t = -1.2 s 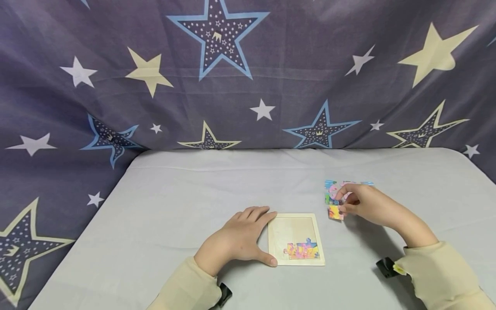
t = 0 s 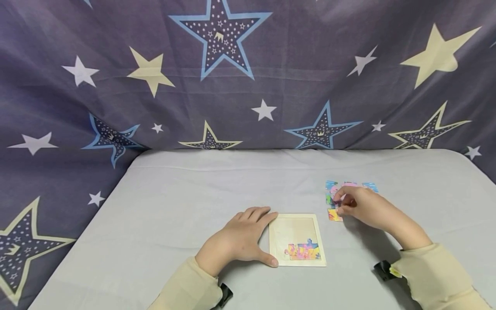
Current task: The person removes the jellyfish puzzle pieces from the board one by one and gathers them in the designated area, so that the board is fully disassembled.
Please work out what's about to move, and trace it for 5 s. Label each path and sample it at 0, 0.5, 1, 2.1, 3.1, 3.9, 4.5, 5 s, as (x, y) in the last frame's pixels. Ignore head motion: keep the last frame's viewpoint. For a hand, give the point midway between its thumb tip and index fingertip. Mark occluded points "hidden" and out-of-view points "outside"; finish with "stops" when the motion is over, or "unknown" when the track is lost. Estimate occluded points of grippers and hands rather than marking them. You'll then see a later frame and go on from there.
orange and pink puzzle piece: (295, 252) (295, 252) (295, 252) (293, 252) (292, 253) (292, 252) (297, 242) (317, 236)
right hand: (329, 207) (315, 209) (297, 223) (288, 251) (288, 253) (287, 251) (289, 242) (308, 233)

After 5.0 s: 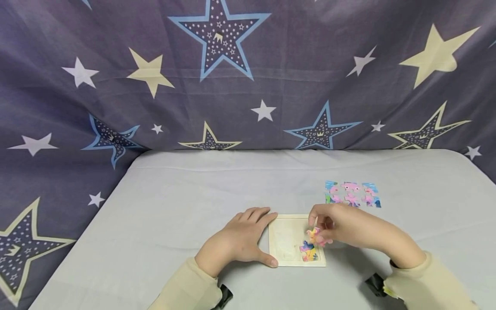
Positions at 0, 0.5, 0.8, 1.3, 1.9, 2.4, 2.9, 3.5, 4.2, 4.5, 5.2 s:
orange and pink puzzle piece: (316, 237) (345, 219) (357, 219) (361, 218) (357, 217) stops
right hand: (307, 233) (336, 218) (347, 217) (350, 215) (345, 216) (345, 215) (329, 217) (308, 233) (298, 249) stops

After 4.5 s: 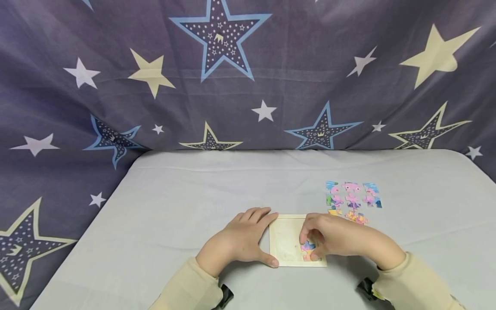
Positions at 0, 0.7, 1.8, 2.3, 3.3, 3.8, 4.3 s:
blue, pink and yellow puzzle piece: (309, 251) (310, 252) (312, 250) (320, 239) (357, 215) (369, 211) (377, 211)
right hand: (301, 251) (302, 251) (301, 249) (310, 237) (347, 213) (358, 209) (366, 208)

